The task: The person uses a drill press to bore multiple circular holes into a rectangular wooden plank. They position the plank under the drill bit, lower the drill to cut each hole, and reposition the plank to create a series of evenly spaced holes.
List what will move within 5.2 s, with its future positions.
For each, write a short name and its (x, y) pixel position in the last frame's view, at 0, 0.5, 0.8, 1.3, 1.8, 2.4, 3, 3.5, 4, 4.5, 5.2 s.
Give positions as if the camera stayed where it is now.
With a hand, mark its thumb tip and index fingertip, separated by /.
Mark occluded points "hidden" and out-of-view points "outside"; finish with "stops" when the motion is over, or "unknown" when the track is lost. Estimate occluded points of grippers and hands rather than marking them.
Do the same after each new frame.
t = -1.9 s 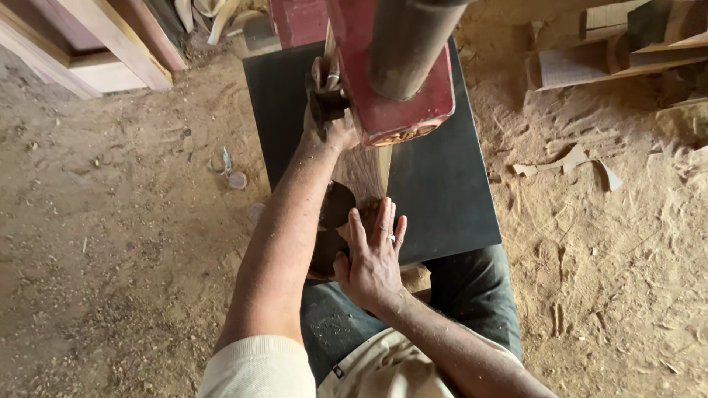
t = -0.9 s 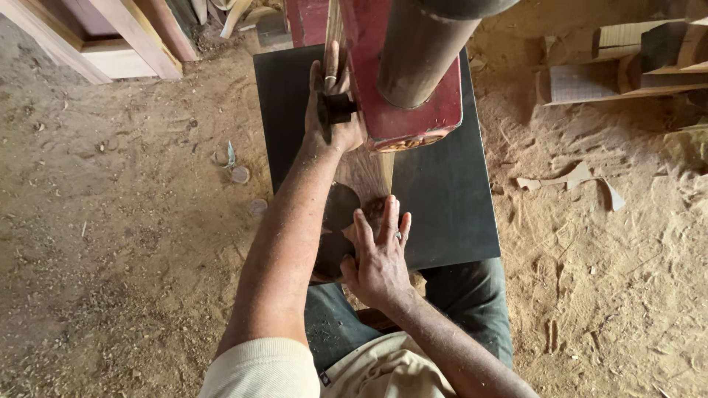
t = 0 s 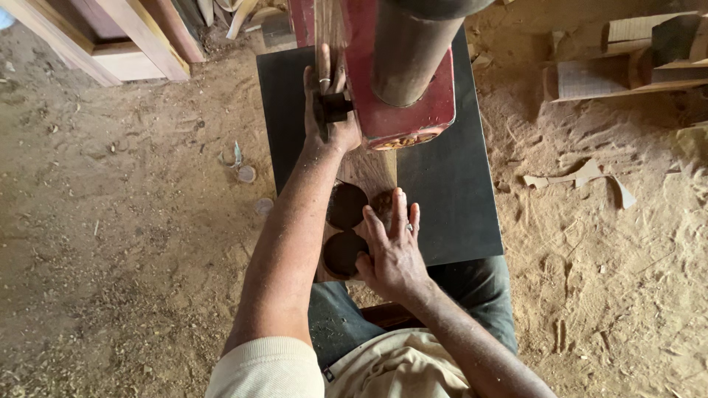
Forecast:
wooden plank with round holes: (362, 166) (362, 163) (362, 162) (358, 161) (356, 158) (354, 158) (353, 157) (354, 156) (352, 156) stops
left hand: (373, 106)/(359, 59) (366, 104)/(353, 56) (367, 100)/(353, 53) (360, 103)/(350, 54) (356, 96)/(344, 51) (349, 93)/(336, 54) (346, 91)/(332, 54) (342, 100)/(323, 56) (345, 96)/(317, 57) (343, 95)/(311, 59) (360, 109)/(360, 69)
right hand: (365, 256)/(370, 206) (371, 255)/(374, 204) (375, 254)/(376, 204) (381, 252)/(379, 202) (386, 248)/(381, 197) (390, 247)/(383, 197) (397, 244)/(387, 193) (407, 239)/(391, 190) (412, 236)/(393, 189) (413, 233)/(393, 187) (405, 227)/(397, 182)

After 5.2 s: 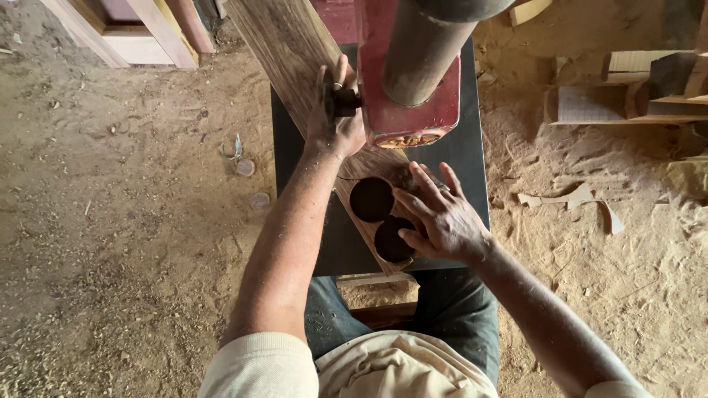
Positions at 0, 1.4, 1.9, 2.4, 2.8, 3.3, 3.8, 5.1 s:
wooden plank with round holes: (354, 158) (340, 133) (337, 136) (334, 137) (332, 139) (330, 141) (329, 142) (322, 141)
left hand: (369, 110)/(373, 71) (355, 121)/(366, 74) (352, 109)/(348, 74) (349, 115)/(348, 74) (341, 125)/(342, 82) (343, 124)/(345, 88) (344, 126)/(339, 91) (341, 117)/(332, 102)
right hand: (404, 230)/(400, 184) (383, 244)/(406, 192) (387, 243)/(412, 185) (391, 242)/(416, 182) (394, 241)/(416, 180) (400, 240)/(418, 177) (406, 238)/(419, 174) (417, 230)/(420, 163)

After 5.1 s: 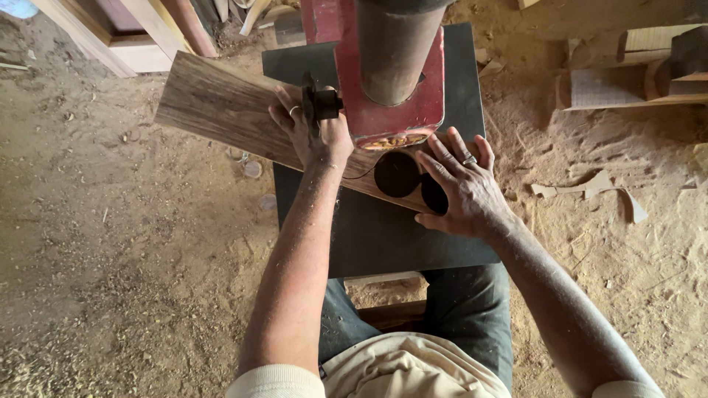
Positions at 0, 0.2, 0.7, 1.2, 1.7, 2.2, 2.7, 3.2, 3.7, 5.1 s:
wooden plank with round holes: (321, 136) (322, 144) (319, 149) (323, 145) (327, 149) (327, 149) (325, 150) (324, 154) (318, 156) (312, 164)
left hand: (340, 110)/(330, 96) (340, 133)/(326, 96) (382, 122)/(375, 80) (381, 117)/(375, 75) (371, 114)/(357, 76) (368, 114)/(355, 77) (367, 110)/(354, 74) (365, 108)/(353, 73) (369, 102)/(359, 68) (361, 106)/(351, 75)
right hand: (421, 221)/(420, 152) (428, 218)/(423, 150) (433, 219)/(423, 149) (406, 210)/(439, 163) (415, 207)/(443, 161) (418, 201)/(444, 152) (419, 196)/(443, 145) (422, 195)/(442, 141) (421, 192)/(440, 138) (403, 188)/(412, 165)

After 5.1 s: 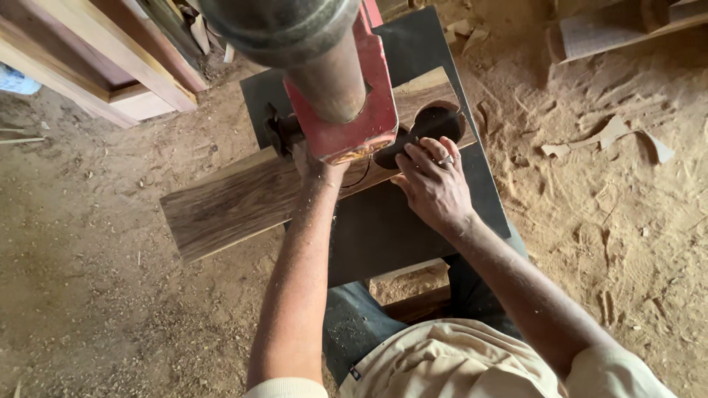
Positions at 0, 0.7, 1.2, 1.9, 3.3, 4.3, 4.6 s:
wooden plank with round holes: (304, 175) (304, 195) (290, 230) (291, 273) (317, 313) (403, 337) (409, 340)
round wooden disc: hidden (345, 174) (322, 194) (317, 236) (339, 280) (416, 307) (408, 336)
left hand: (342, 109)/(325, 81) (324, 122)/(304, 101) (296, 155)/(285, 176) (279, 211)/(273, 237) (294, 262)/(295, 294) (382, 292)/(370, 302) (368, 301)/(372, 267)
right hand: (396, 181)/(400, 156) (391, 188)/(390, 171) (374, 197)/(368, 184) (369, 231)/(363, 216) (393, 319)/(411, 277) (431, 320)/(417, 290) (437, 346)/(414, 318)

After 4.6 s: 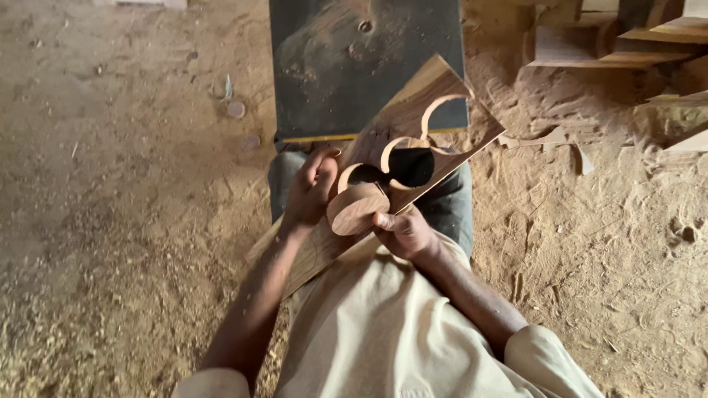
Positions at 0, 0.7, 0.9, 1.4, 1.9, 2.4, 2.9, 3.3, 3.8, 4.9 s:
wooden plank with round holes: (360, 205) (371, 199) (380, 179) (397, 161) (406, 154) (427, 162) (445, 122) stops
round wooden disc: (357, 209) (325, 95) (327, 76) (343, 72) (343, 69) (341, 78) (337, 72) (341, 74) (336, 78) (333, 83)
left hand: (332, 161)/(339, 150) (327, 68)/(327, 68) (336, 50)/(331, 46) (348, 45)/(342, 33) (345, 46)/(344, 38) (344, 52)/(335, 37) (336, 45)/(335, 35) (340, 56)/(345, 51) (335, 65)/(340, 62) (330, 73)/(328, 74)
right hand: (381, 217)/(366, 198) (424, 191)/(412, 203) (435, 182)/(421, 197) (460, 163)/(444, 182) (470, 147)/(449, 141) (501, 135)/(503, 150) (377, 116)/(384, 100) (338, 92)/(345, 74) (343, 104)/(345, 76) (347, 101)/(346, 76)

